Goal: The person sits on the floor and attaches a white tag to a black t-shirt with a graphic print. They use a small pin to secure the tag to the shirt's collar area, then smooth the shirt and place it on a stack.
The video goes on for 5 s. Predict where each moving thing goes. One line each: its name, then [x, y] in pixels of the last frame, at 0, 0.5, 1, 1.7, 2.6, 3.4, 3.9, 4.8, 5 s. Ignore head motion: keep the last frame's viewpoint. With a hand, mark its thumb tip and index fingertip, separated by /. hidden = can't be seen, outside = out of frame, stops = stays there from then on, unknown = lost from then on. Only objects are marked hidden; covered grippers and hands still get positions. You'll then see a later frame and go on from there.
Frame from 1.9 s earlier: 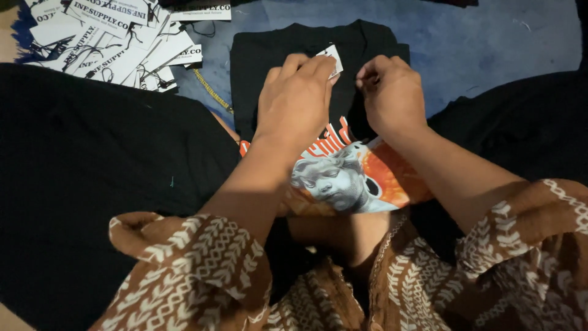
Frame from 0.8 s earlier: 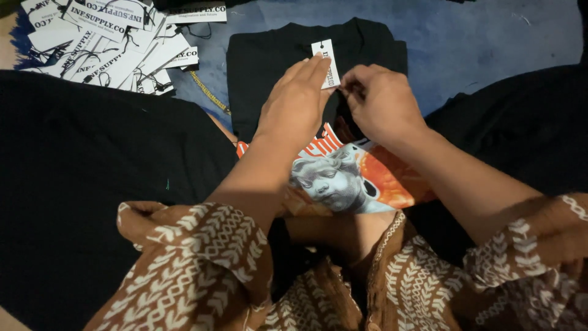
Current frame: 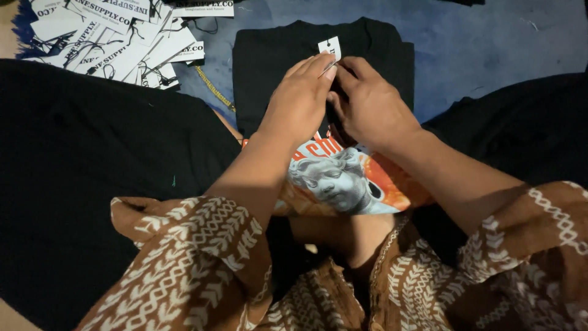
left hand: [330, 74]/[333, 58] [327, 73]/[330, 59] [329, 72]/[332, 59] [325, 79]/[330, 63] [328, 78]/[329, 68] [324, 66]/[328, 60] [322, 70]/[326, 59] [325, 96]/[338, 57] [319, 100]/[334, 54]
right hand: [336, 97]/[333, 67] [337, 89]/[339, 73] [337, 93]/[341, 84] [328, 90]/[342, 96] [333, 102]/[339, 95] [323, 91]/[329, 86] [322, 89]/[331, 82] [323, 112]/[332, 76] [325, 110]/[331, 71]

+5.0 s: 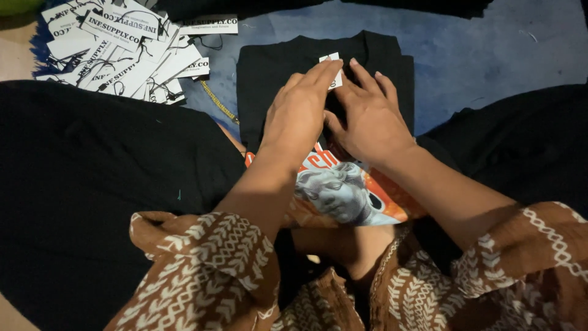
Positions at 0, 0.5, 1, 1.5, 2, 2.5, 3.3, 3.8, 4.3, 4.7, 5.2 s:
left hand: [321, 108]/[336, 63] [321, 103]/[338, 74] [337, 104]/[336, 81] [339, 83]/[329, 67] [306, 84]/[287, 49] [310, 89]/[300, 59] [324, 78]/[327, 68] [328, 79]/[331, 71] [333, 87]/[330, 76] [342, 96]/[331, 83] [325, 109]/[330, 81]
right hand: [328, 117]/[333, 79] [338, 107]/[342, 87] [347, 99]/[347, 83] [379, 89]/[381, 58] [355, 80]/[375, 51] [369, 85]/[369, 63] [358, 109]/[344, 67] [354, 109]/[339, 75] [340, 105]/[340, 90] [341, 108]/[344, 99] [367, 88]/[369, 65]

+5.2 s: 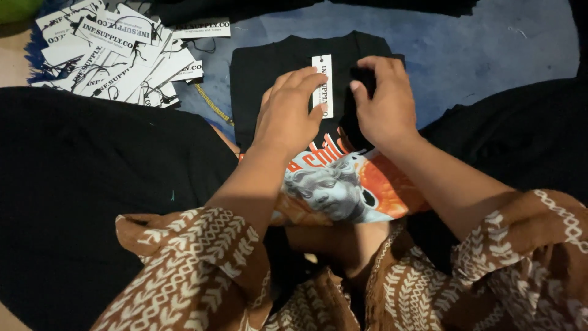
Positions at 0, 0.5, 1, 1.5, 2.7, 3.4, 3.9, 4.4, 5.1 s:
white hang tag: [322, 86] [322, 86] [322, 86] [322, 86] [321, 74] [323, 79] [323, 75] stops
left hand: [318, 109]/[323, 81] [315, 102]/[305, 67] [273, 85]/[265, 53] [294, 73]/[256, 58] [319, 77]/[321, 70] [335, 92]/[324, 71] [335, 87]/[324, 70] [328, 79]/[328, 68] [326, 74]/[326, 67]
right hand: [360, 88]/[362, 65] [340, 97]/[360, 61] [359, 92]/[361, 61] [359, 85]/[377, 61] [355, 110]/[337, 66] [353, 107]/[335, 88] [341, 95]/[343, 87] [328, 91]/[339, 82] [323, 81]/[338, 89]

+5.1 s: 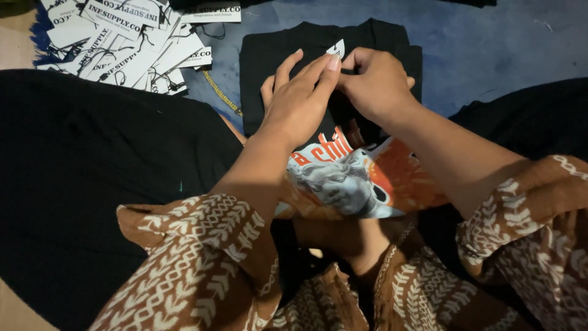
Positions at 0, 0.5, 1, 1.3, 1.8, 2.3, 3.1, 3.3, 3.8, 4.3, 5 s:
white hang tag: [333, 64] [332, 68] [340, 77] [338, 79] [338, 79] [338, 79] [338, 79] [338, 79] [338, 79] [338, 79] [335, 71]
left hand: [334, 68]/[334, 61] [334, 73]/[333, 65] [348, 100]/[332, 63] [290, 58]/[287, 43] [252, 74]/[230, 62] [252, 76]/[233, 65] [254, 77]/[227, 56] [276, 72]/[261, 44] [350, 111]/[332, 65] [344, 109]/[336, 72] [337, 85]/[338, 69]
right hand: [331, 75]/[346, 84] [336, 87]/[347, 93] [383, 81]/[382, 45] [432, 91]/[432, 76] [415, 76]/[423, 80] [449, 73]/[435, 85] [454, 53]/[445, 72] [420, 75]/[434, 52] [408, 66]/[417, 61] [412, 78]/[416, 56] [372, 104]/[353, 61]

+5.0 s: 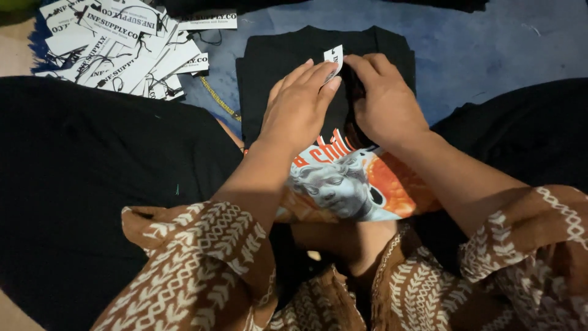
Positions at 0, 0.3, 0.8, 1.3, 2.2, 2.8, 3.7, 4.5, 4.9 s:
black t-shirt with cherub print: [332, 128] [332, 128] [332, 128] [332, 128] [332, 128] [332, 128] [329, 106] [328, 105] [335, 127]
white hang tag: [332, 70] [331, 69] [332, 70] [333, 68] [334, 69] [330, 85] [325, 59] [326, 56] [332, 82]
left hand: [334, 84]/[334, 67] [336, 83]/[335, 64] [337, 84]/[334, 66] [338, 83]/[336, 64] [344, 86]/[337, 65] [316, 78]/[319, 56] [243, 49]/[230, 48] [275, 85]/[237, 75] [276, 130]/[244, 91]
right hand: [368, 102]/[349, 59] [370, 102]/[344, 67] [360, 102]/[345, 87] [352, 92]/[347, 85] [341, 91]/[338, 93] [406, 80]/[391, 65] [405, 42]/[416, 41] [387, 93]/[416, 90] [402, 131]/[418, 95]

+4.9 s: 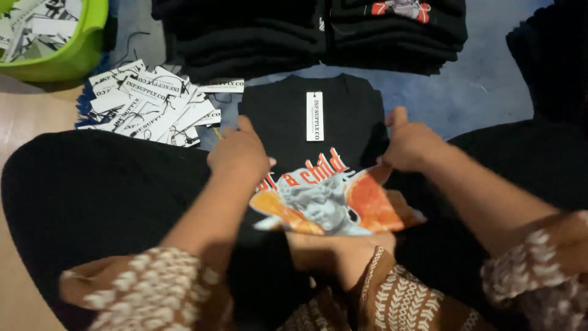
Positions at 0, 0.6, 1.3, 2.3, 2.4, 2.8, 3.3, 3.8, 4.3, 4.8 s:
black t-shirt with cherub print: [320, 156] [318, 158] [318, 158] [318, 158] [318, 158] [318, 158] [319, 154] [321, 150] [339, 148] [411, 131]
white hang tag: [314, 117] [316, 117] [311, 110] [315, 108] [315, 108] [320, 114] [320, 117] [321, 114] [338, 103] [409, 72]
left hand: [264, 160]/[236, 125] [318, 166]/[309, 121] [315, 164]/[316, 126] [321, 166]/[318, 125] [322, 165]/[321, 125] [325, 173]/[326, 137] [271, 135]/[244, 122] [261, 132]/[244, 132] [279, 98]/[265, 92] [360, 60]/[349, 57]
right hand: [382, 160]/[395, 128] [341, 171]/[342, 137] [355, 172]/[335, 120] [341, 164]/[321, 111] [334, 175]/[320, 113] [342, 170]/[353, 122] [372, 139]/[392, 118] [376, 135]/[380, 133] [399, 112]/[408, 105] [491, 89]/[498, 78]

